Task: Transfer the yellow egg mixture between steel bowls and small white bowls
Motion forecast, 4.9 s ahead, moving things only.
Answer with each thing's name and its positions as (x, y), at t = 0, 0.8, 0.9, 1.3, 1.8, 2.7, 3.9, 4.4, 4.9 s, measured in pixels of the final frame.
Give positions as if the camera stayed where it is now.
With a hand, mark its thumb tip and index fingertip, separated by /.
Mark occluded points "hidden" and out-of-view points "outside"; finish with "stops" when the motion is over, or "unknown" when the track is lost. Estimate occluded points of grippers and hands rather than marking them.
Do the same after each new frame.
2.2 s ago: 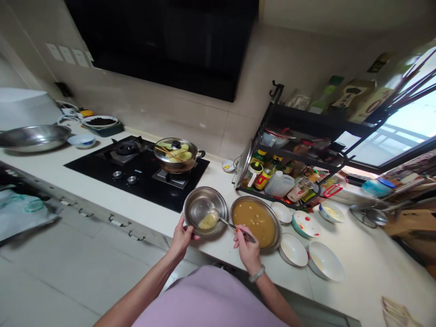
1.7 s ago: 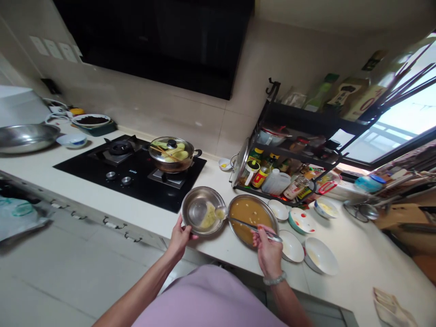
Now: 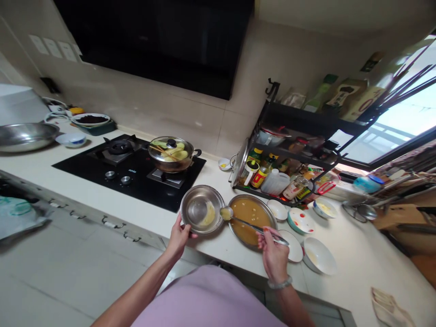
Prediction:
small steel bowl: (202, 210) (205, 208) (205, 208) (203, 209) (202, 211) (208, 210) (206, 208) (266, 223) (399, 325)
steel ladle: (253, 227) (242, 225) (235, 222) (233, 228) (273, 231) (230, 227) (256, 244) (269, 250) (269, 250)
beige dishcloth: (390, 309) (390, 309) (390, 309) (390, 309) (390, 309) (390, 309) (390, 309) (390, 309) (384, 297)
left hand: (193, 223)/(184, 210) (195, 222)/(185, 207) (195, 223)/(186, 207) (192, 224)/(184, 209) (191, 225)/(184, 211) (196, 226)/(187, 206) (196, 222)/(190, 207) (253, 230)/(250, 213) (368, 306)/(363, 282)
right hand: (265, 228)/(265, 228) (249, 236)/(246, 230) (242, 235)/(237, 229) (244, 227)/(244, 227) (282, 235)/(281, 234) (237, 240)/(232, 235) (264, 263)/(255, 255) (346, 291)/(343, 279) unknown

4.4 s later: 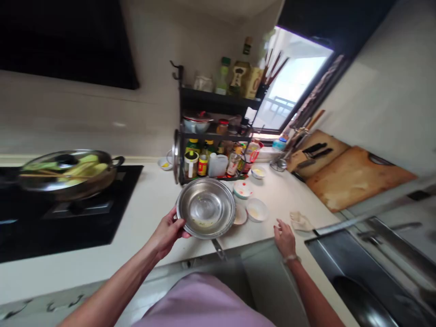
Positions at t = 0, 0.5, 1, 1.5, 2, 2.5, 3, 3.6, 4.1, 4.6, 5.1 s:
small steel bowl: (206, 208) (293, 232) (317, 240) (283, 207) (165, 207) (147, 222) (151, 224) stops
steel ladle: (216, 243) (216, 243) (216, 243) (216, 243) (216, 243) (213, 225) (226, 212) (192, 217) (187, 217) (208, 217) (221, 211)
beige dishcloth: (300, 222) (296, 217) (291, 212) (302, 217) (297, 214) stops
left hand: (191, 221)/(190, 205) (281, 231)/(279, 216) (303, 231)/(302, 225) (277, 210)/(272, 198) (165, 231)/(159, 227) (147, 242)/(137, 239) (151, 243)/(140, 240) (138, 250)/(134, 249) (125, 254)/(122, 253) (114, 252)/(112, 248) (120, 252)/(120, 248)

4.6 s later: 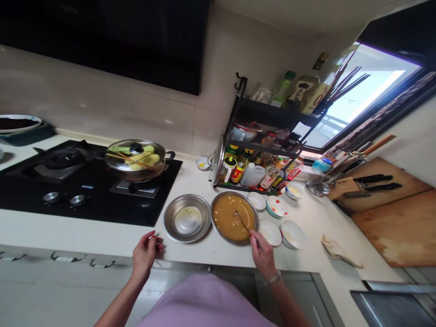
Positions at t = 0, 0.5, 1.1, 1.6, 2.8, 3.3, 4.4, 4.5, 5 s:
steel ladle: (247, 229) (259, 226) (253, 230) (254, 224) (253, 230) (267, 230) (308, 248) (307, 248) (278, 238)
left hand: (158, 237)/(155, 232) (162, 238)/(161, 234) (170, 233)/(169, 235) (171, 233)/(169, 236) (170, 241)/(174, 247) (199, 252)/(200, 258) (209, 241)/(207, 247) stops
right hand: (253, 237)/(247, 232) (267, 231)/(263, 228) (259, 228)/(256, 228) (264, 224)/(261, 224) (260, 237)/(258, 234) (277, 229)/(273, 230) (316, 254)/(309, 250) (315, 260)/(308, 253) (282, 239)/(274, 236)

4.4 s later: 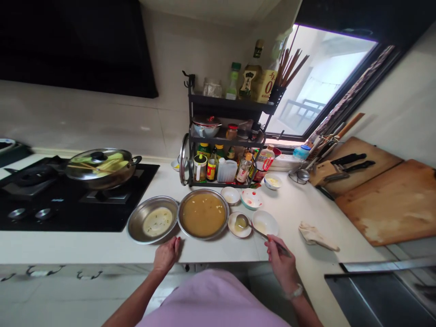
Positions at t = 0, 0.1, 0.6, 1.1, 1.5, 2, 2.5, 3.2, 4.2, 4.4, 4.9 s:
steel ladle: (262, 234) (259, 234) (230, 228) (246, 224) (265, 229) (254, 231) (235, 224) (263, 226) (232, 230) (236, 226) (259, 225)
right hand: (270, 240)/(267, 237) (267, 245)/(263, 240) (238, 229)/(233, 227) (255, 222)/(252, 223) (275, 229)/(272, 228) (263, 243)/(257, 237) (244, 223)/(241, 223) (274, 224)/(271, 225) (239, 230)/(235, 228) (245, 223)/(243, 224) (269, 223)/(267, 224)

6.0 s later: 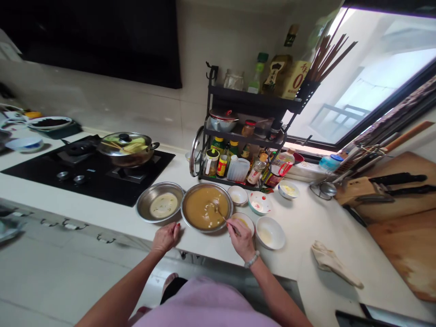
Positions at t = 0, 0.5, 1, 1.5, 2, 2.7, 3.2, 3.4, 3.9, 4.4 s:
steel ladle: (226, 221) (239, 223) (260, 230) (267, 243) (231, 220) (250, 226) (269, 243) (261, 239) (229, 224) (242, 223)
right hand: (230, 225)/(225, 223) (250, 223)/(248, 223) (274, 230)/(271, 231) (274, 259)/(271, 250) (237, 227)/(231, 224) (263, 225)/(260, 225) (281, 257)/(275, 249) (271, 260)/(266, 249) (236, 227)/(232, 224) (253, 222)/(250, 221)

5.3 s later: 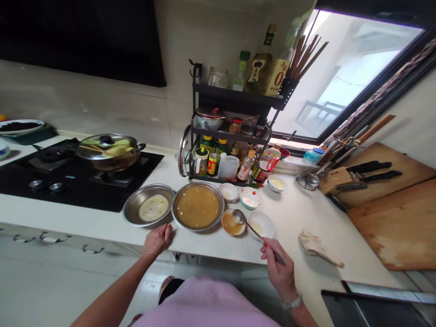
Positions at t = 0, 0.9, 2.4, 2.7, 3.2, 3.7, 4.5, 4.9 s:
steel ladle: (258, 235) (216, 213) (238, 225) (213, 217) (228, 217) (259, 231) (221, 216) (234, 215)
right hand: (266, 247)/(262, 240) (223, 212)/(219, 212) (247, 236)/(243, 229) (219, 222)/(214, 220) (239, 214)/(237, 215) (270, 232)/(267, 230) (227, 219)/(223, 217) (243, 211)/(242, 212)

